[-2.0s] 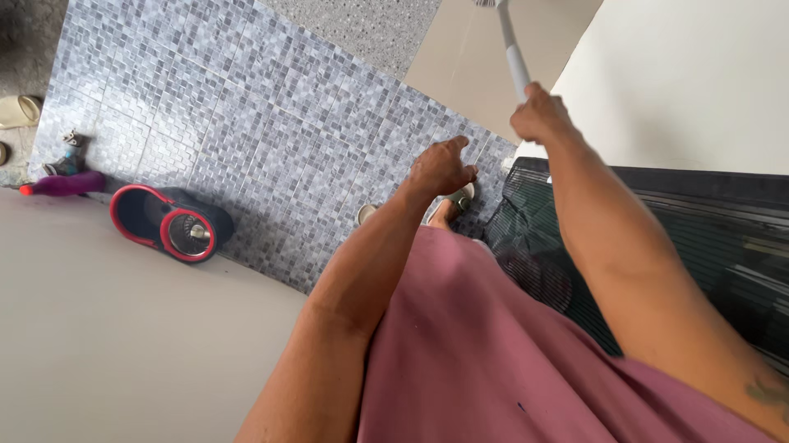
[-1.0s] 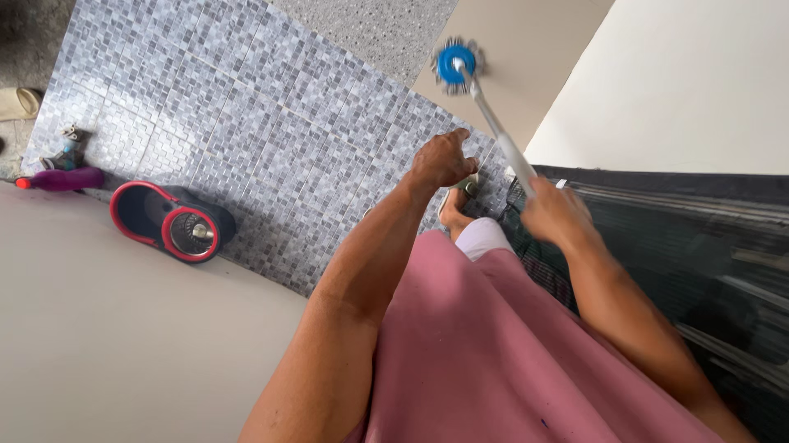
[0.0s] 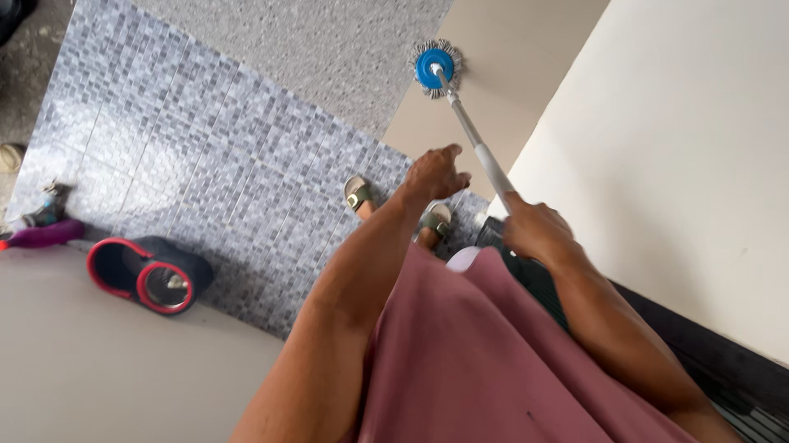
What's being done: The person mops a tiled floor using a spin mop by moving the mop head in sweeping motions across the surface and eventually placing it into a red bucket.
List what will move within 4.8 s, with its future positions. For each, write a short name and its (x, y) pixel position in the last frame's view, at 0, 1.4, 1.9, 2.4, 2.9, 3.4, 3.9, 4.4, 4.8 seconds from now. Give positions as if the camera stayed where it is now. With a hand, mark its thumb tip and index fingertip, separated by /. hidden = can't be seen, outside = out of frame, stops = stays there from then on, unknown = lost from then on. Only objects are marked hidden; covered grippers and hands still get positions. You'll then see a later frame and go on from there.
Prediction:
spin mop with blue head and white handle: (466, 121) (338, 63) outside outside (274, 58) (221, 70) (152, 37) (156, 27) outside
left hand: (468, 178)/(456, 149) (376, 111)/(360, 87) (372, 67)/(347, 49) (364, 63)/(337, 52) (332, 77)/(309, 66) (288, 108)/(268, 99) (257, 103)/(228, 90) (240, 62)/(213, 50) (178, 0)/outside
right hand: (513, 225)/(514, 198) (442, 125)/(437, 93) (369, 24)/outside outside (398, 67)/(381, 49) (320, 93)/(311, 80) (262, 42)/(248, 25) (262, 50)/(251, 31) outside

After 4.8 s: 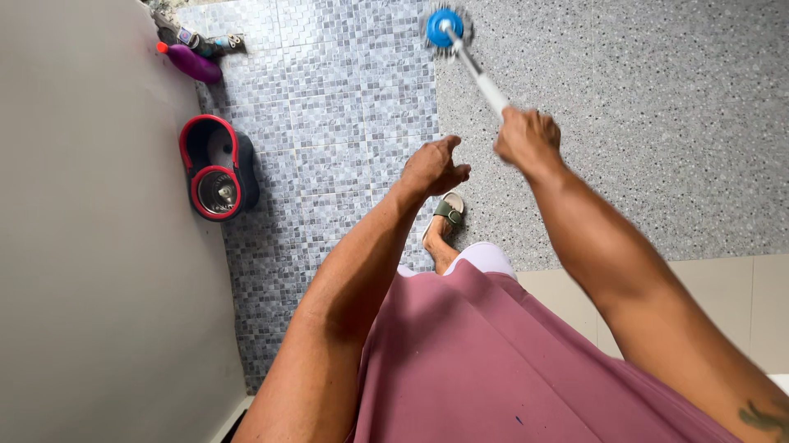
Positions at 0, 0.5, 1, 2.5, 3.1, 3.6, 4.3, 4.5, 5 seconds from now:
spin mop with blue head and white handle: (470, 65) (519, 109) (546, 33) (558, 210) (586, 192) (496, 251) (500, 287) (541, 275) (523, 336)
left hand: (466, 171)/(455, 140) (486, 156)/(478, 126) (507, 122)/(503, 93) (521, 227)/(525, 198) (511, 267)/(518, 236) (452, 277)/(460, 243) (446, 323)/(459, 291) (449, 333)/(463, 302) (484, 381)/(497, 347)
right hand: (510, 133)/(513, 128) (553, 205)/(552, 185) (556, 141)/(558, 125) (546, 318)/(549, 293) (561, 272)/(573, 247) (495, 325)/(508, 309) (474, 361)/(491, 347) (501, 347)/(518, 335) (494, 428)/(509, 413)

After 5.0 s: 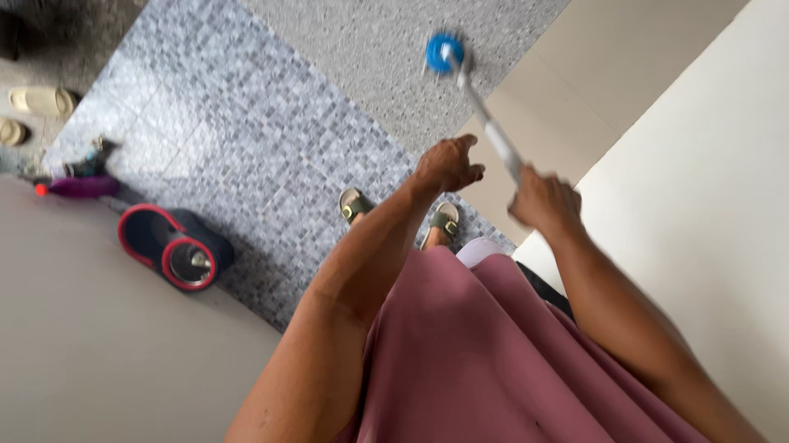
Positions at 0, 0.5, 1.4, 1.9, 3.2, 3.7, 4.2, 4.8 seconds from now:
spin mop with blue head and white handle: (477, 103) (494, 102) (316, 148) (253, 212) (112, 110) (61, 157) (86, 209) (148, 227)
left hand: (482, 171)/(472, 138) (486, 173)/(470, 144) (384, 219)/(364, 200) (329, 254)/(308, 234) (217, 176)/(191, 155) (143, 203)/(127, 183) (147, 219)/(129, 195) (205, 220)/(188, 207)
right hand: (523, 198)/(527, 178) (545, 178)/(558, 157) (397, 203)/(392, 179) (343, 236)/(336, 217) (206, 134)/(199, 121) (146, 165)/(142, 156) (174, 207)/(166, 196) (245, 210)/(234, 205)

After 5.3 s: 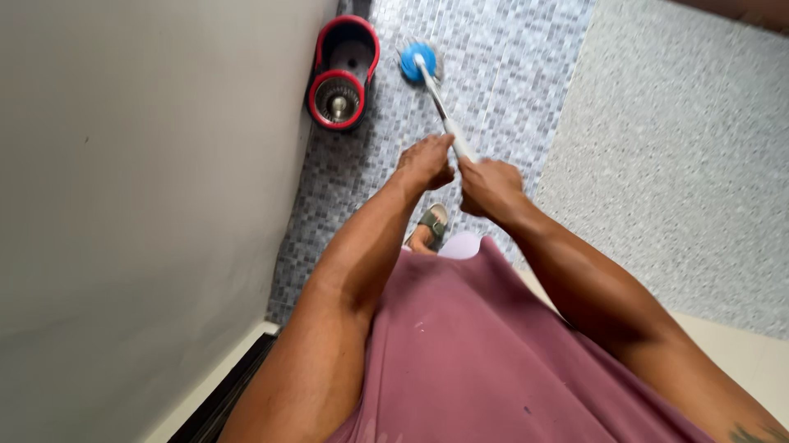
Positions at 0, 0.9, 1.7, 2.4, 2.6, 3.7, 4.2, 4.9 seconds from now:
spin mop with blue head and white handle: (439, 103) (385, 186) (392, 230) (338, 295) (319, 349) (430, 417) outside (470, 429)
left hand: (448, 166)/(449, 141) (405, 245)/(403, 216) (407, 300)/(406, 270) (364, 349)/(365, 327) (349, 365)/(346, 340) (408, 429)/(414, 400) outside/(445, 441) (435, 431)/(445, 407)
right hand: (474, 193)/(470, 175) (426, 256)/(418, 241) (429, 307)/(423, 285) (403, 373)/(393, 355) (386, 427)/(379, 409) outside outside outside

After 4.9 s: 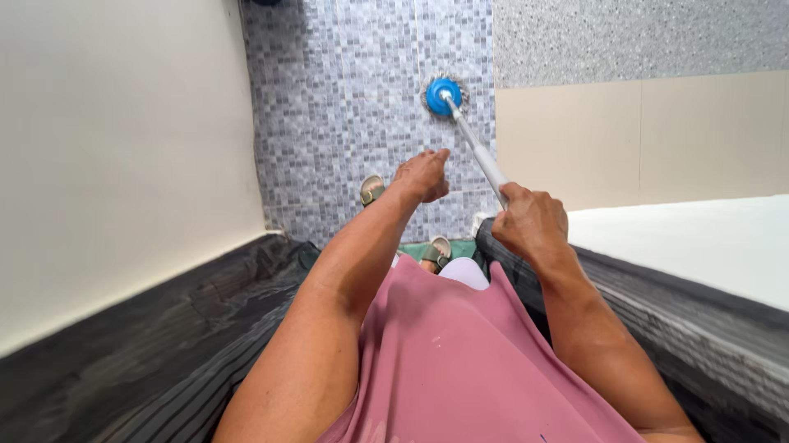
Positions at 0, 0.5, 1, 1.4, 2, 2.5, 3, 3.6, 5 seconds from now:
spin mop with blue head and white handle: (467, 132) (463, 20) outside outside outside outside outside outside outside
left hand: (440, 182)/(444, 159) (430, 111)/(433, 76) (470, 45)/(475, 8) outside outside outside outside outside outside
right hand: (507, 215)/(505, 195) (499, 125)/(496, 106) (515, 48)/(517, 35) outside outside outside outside outside outside

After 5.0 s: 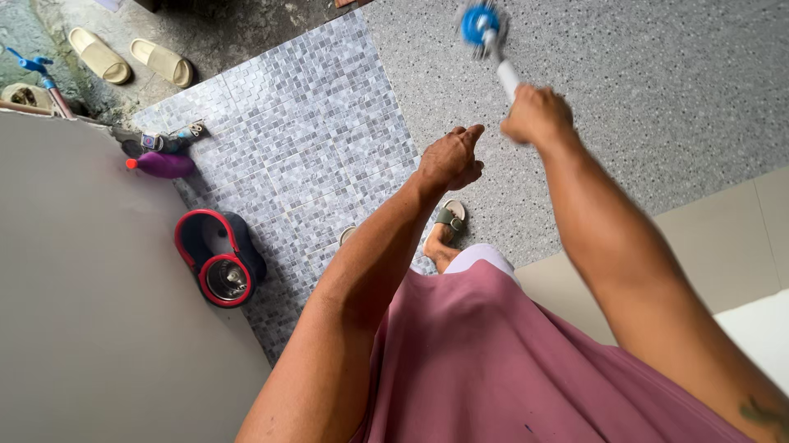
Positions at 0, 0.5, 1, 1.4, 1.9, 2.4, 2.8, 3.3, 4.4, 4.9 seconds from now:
spin mop with blue head and white handle: (498, 57) (499, 109) (519, 104) (517, 165) (504, 164) (524, 202) (542, 195) (561, 208) (611, 213) (666, 165)
left hand: (477, 166)/(477, 127) (493, 152)/(496, 118) (478, 170)/(491, 136) (485, 220)/(496, 181) (489, 210)/(489, 206) (495, 261)/(497, 251) (509, 246)/(507, 239) (520, 260)/(520, 254) (556, 257)/(561, 243) (606, 217)/(608, 218)
right hand: (514, 127)/(526, 110) (538, 192)/(538, 177) (548, 198)/(545, 180) (518, 239)/(527, 221) (513, 240)/(524, 210) (551, 285)/(566, 259) (551, 278)/(568, 253) (564, 288)/(582, 262) (628, 303)/(641, 279) (680, 267)/(691, 247)

